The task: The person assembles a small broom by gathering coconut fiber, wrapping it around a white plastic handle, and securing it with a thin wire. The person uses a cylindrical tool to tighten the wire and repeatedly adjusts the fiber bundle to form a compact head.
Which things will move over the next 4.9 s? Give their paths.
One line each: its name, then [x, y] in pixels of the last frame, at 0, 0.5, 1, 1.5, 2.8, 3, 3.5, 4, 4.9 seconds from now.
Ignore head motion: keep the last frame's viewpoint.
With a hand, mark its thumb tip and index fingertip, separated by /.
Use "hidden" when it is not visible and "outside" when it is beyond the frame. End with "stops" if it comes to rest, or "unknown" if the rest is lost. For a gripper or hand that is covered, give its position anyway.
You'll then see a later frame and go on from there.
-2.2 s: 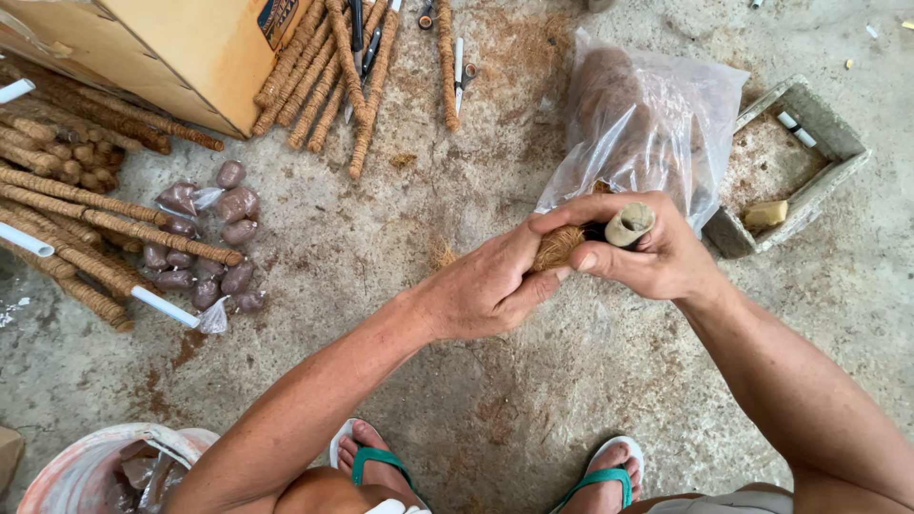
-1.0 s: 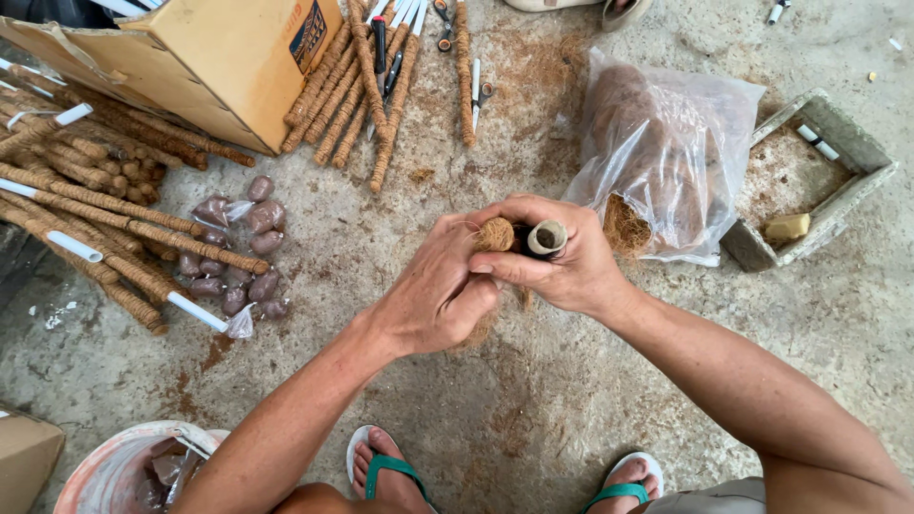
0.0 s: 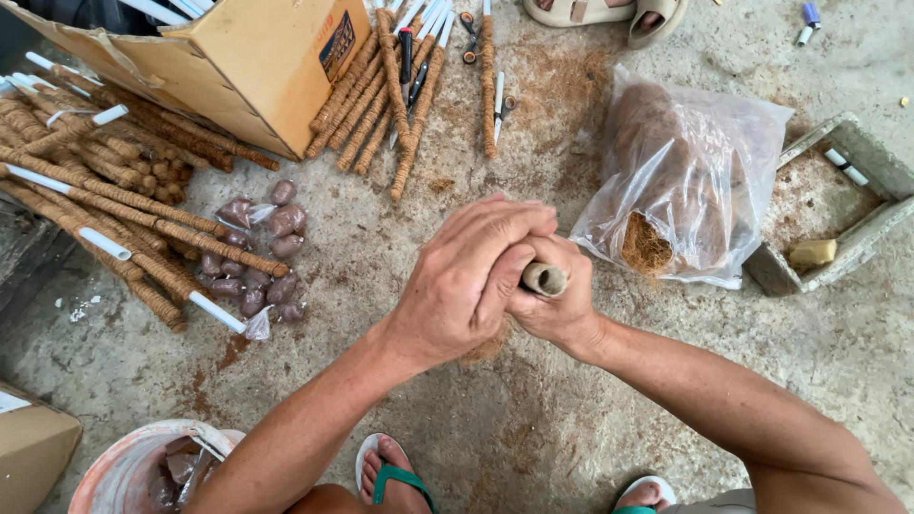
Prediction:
white pipe wrapped with coconut fiber: [477, 266] [463, 288] [448, 310] hidden [498, 270] [495, 269] [492, 259] [477, 245] [518, 264]
tube spool of thin black wire: [544, 280] [507, 292] [561, 276] [555, 271] [558, 254] [555, 261] [546, 258] [583, 214] [589, 257]
left hand: [531, 256]/[547, 222] [486, 235]/[507, 227] [446, 212]/[463, 214] [453, 250]/[476, 220] [475, 284]/[511, 265] [475, 280]/[505, 269] [470, 270]/[509, 254] [452, 259]/[488, 258] [505, 290]/[524, 255]
right hand: [488, 278]/[504, 270] [474, 280]/[475, 261] [501, 260]/[508, 262] [485, 286]/[474, 237] [513, 304]/[485, 254] [510, 309]/[481, 252] [500, 294]/[480, 236] [540, 257]/[513, 225] [542, 288]/[509, 244]

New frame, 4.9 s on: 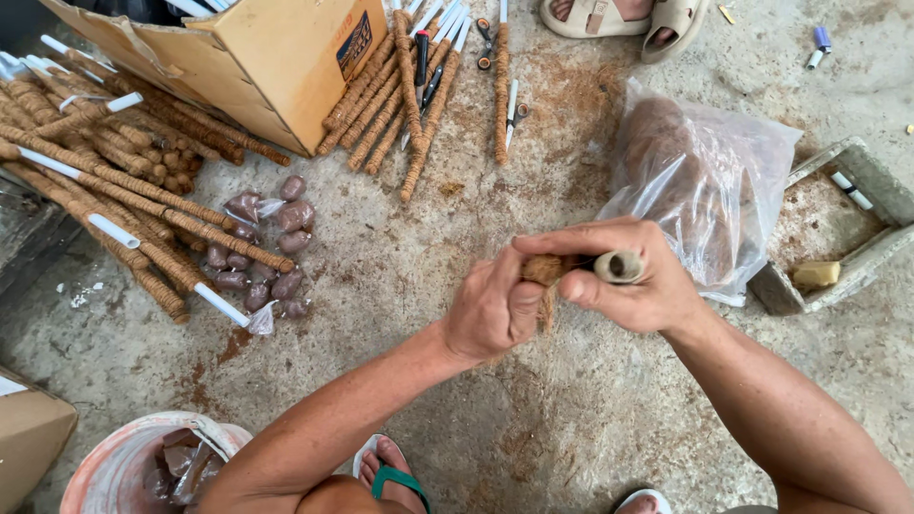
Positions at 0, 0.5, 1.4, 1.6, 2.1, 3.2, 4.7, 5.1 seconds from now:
white pipe wrapped with coconut fiber: [541, 270] [555, 265] [597, 274] [610, 278] [602, 284] [587, 261] [570, 251] [573, 246]
tube spool of thin black wire: [615, 267] [634, 229] [682, 269] [696, 275] [672, 301] [644, 261] [625, 248] [629, 242]
left hand: [527, 295]/[545, 261] [552, 285]/[557, 259] [600, 303]/[589, 273] [614, 307]/[605, 274] [603, 310]/[600, 265] [581, 289]/[571, 249] [579, 280]/[549, 272] [557, 275]/[563, 251]
right hand: [569, 294]/[535, 249] [603, 233]/[561, 228] [620, 294]/[601, 252] [630, 304]/[607, 259] [600, 303]/[596, 265] [590, 299]/[572, 247] [569, 282]/[558, 240] [568, 278]/[561, 234]

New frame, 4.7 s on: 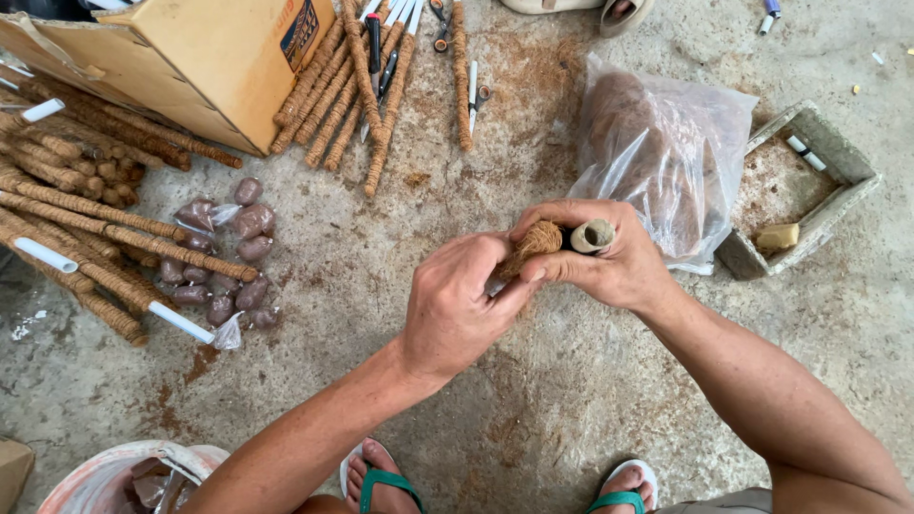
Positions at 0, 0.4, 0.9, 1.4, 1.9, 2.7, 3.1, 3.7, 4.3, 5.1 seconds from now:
white pipe wrapped with coconut fiber: [533, 244] [536, 239] [539, 237] [530, 236] hidden hidden [478, 235] [507, 237] [530, 251] [559, 253]
tube spool of thin black wire: [588, 237] [591, 231] [594, 239] [588, 246] [585, 275] [556, 295] [659, 225] [735, 195] [707, 74] [898, 115]
left hand: [545, 274]/[513, 268] [522, 270]/[527, 244] [520, 272]/[523, 244] [493, 265]/[503, 226] [567, 273]/[584, 244] [519, 273]/[537, 261] [494, 245]/[505, 226] [525, 252]/[530, 231] [551, 267]/[550, 252] [581, 267]/[574, 261]
right hand: [534, 277]/[520, 233] [533, 273]/[523, 227] [533, 278]/[522, 222] [525, 264]/[518, 228] [528, 280]/[527, 267] [506, 302]/[502, 284] [606, 270]/[588, 262] [629, 251]/[609, 247] [593, 107]/[582, 115] outside/[910, 96]

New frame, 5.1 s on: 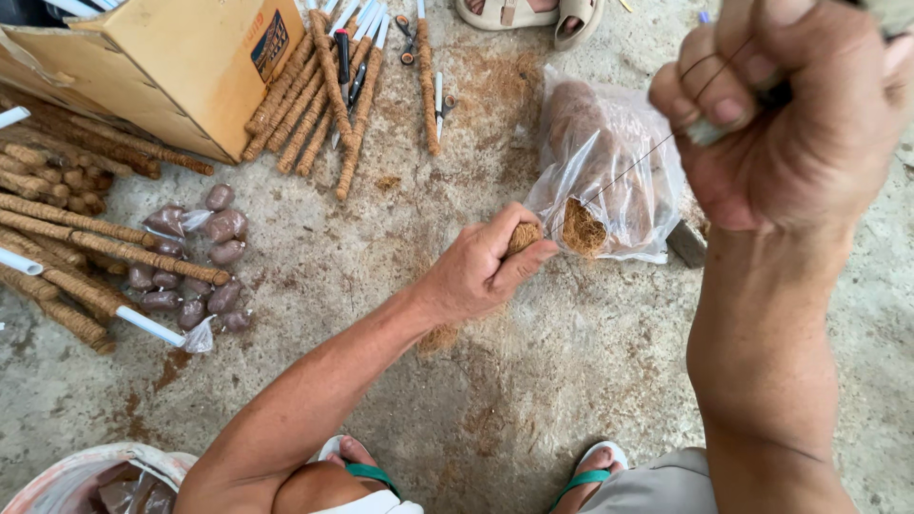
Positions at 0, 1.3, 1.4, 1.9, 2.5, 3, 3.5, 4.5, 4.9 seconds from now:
white pipe wrapped with coconut fiber: [523, 238] [581, 245] [582, 259] [573, 309] [536, 258] [543, 278] [537, 273] [527, 264] [513, 238]
tube spool of thin black wire: [771, 89] [702, 93] [667, 97] [635, 115] [650, 164] [602, 178] [606, 172] [635, 234] [555, 350]
left hand: [543, 249]/[537, 247] [589, 262]/[593, 204] [587, 277]/[594, 235] [570, 327]/[577, 299] [545, 278]/[571, 184] [565, 297]/[601, 194] [565, 297]/[602, 206] [531, 284]/[550, 162] [515, 253]/[510, 171]
right hand: [780, 13]/[777, 73] [590, 140]/[578, 133] [564, 143]/[549, 135] [587, 141]/[587, 144] [595, 198]/[603, 198] [572, 206]/[580, 212] [563, 207]/[560, 203] [559, 261]/[562, 246] [531, 318]/[530, 297]

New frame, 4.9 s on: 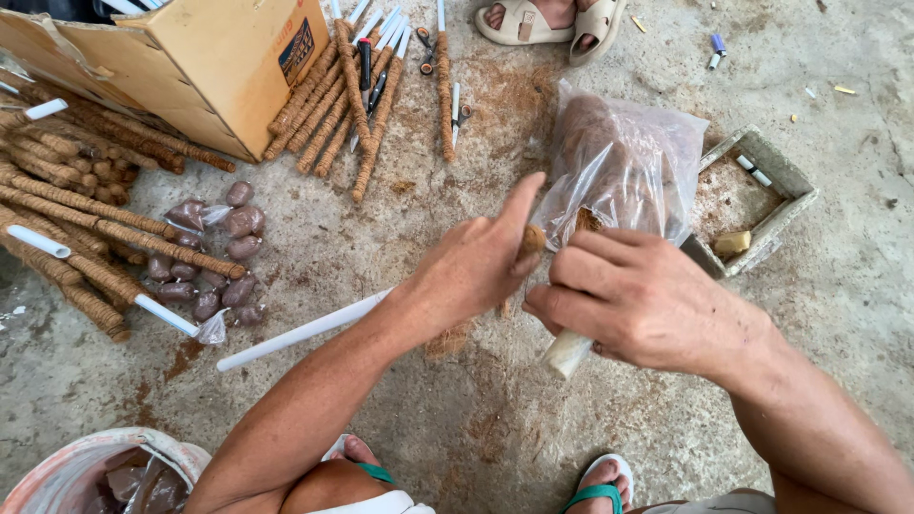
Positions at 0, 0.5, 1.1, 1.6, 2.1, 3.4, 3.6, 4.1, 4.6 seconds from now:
white pipe wrapped with coconut fiber: [528, 243] [508, 223] [500, 236] [513, 224] [517, 228] [465, 177] [435, 159] [450, 163] [469, 184]
tube spool of thin black wire: [568, 350] [593, 252] [570, 240] [547, 249] [561, 237] [654, 230] [767, 203] [552, 247] [568, 145]
left hand: [529, 257]/[529, 177] [522, 229]/[524, 191] [524, 245]/[492, 160] [525, 250]/[494, 153] [521, 262]/[525, 191] [461, 198]/[473, 164] [434, 179]/[445, 148] [445, 185]/[458, 153] [460, 205]/[486, 172]
right hand: [546, 318]/[546, 297] [534, 257]/[553, 243] [517, 255]/[500, 215] [504, 246]/[500, 204] [520, 233]/[519, 207] [608, 234]/[616, 233] [669, 231]/[666, 237] [515, 247]/[501, 254] [500, 184]/[501, 168]

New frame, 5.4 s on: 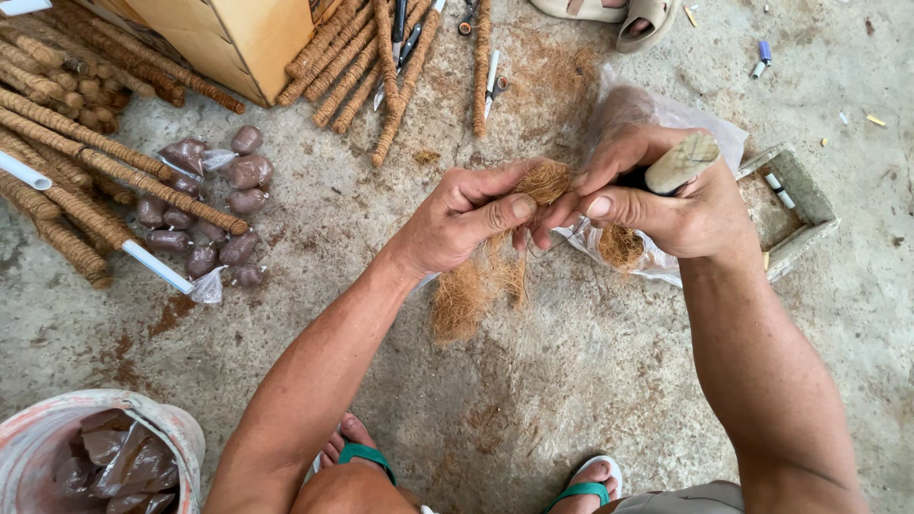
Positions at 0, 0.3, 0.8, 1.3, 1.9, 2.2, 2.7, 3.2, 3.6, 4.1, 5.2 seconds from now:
white pipe wrapped with coconut fiber: [540, 183] [538, 183] [545, 186] [556, 219] [579, 279] [523, 188] [468, 194] [470, 201] [484, 205] [499, 207] [510, 210]
tube spool of thin black wire: [674, 167] [687, 170] [732, 207] [757, 207] [712, 212] [795, 172] [560, 229] [534, 265] [569, 232] [569, 254] [577, 257]
left hand: [523, 206]/[555, 166] [525, 204]/[554, 170] [534, 213]/[555, 180] [548, 246]/[566, 223] [568, 298]/[588, 266] [525, 218]/[541, 200] [465, 204]/[493, 179] [467, 222]/[487, 182] [494, 240]/[505, 196] [508, 244]/[515, 191] [516, 247]/[525, 197]
right hand: [589, 211]/[596, 202] [603, 217]/[605, 197] [633, 241]/[632, 212] [662, 241]/[659, 216] [640, 244]/[628, 228] [697, 196]/[690, 194] [512, 228]/[512, 206] [486, 240]/[491, 214] [505, 231]/[510, 224] [517, 229]/[536, 230] [524, 235]/[541, 233]

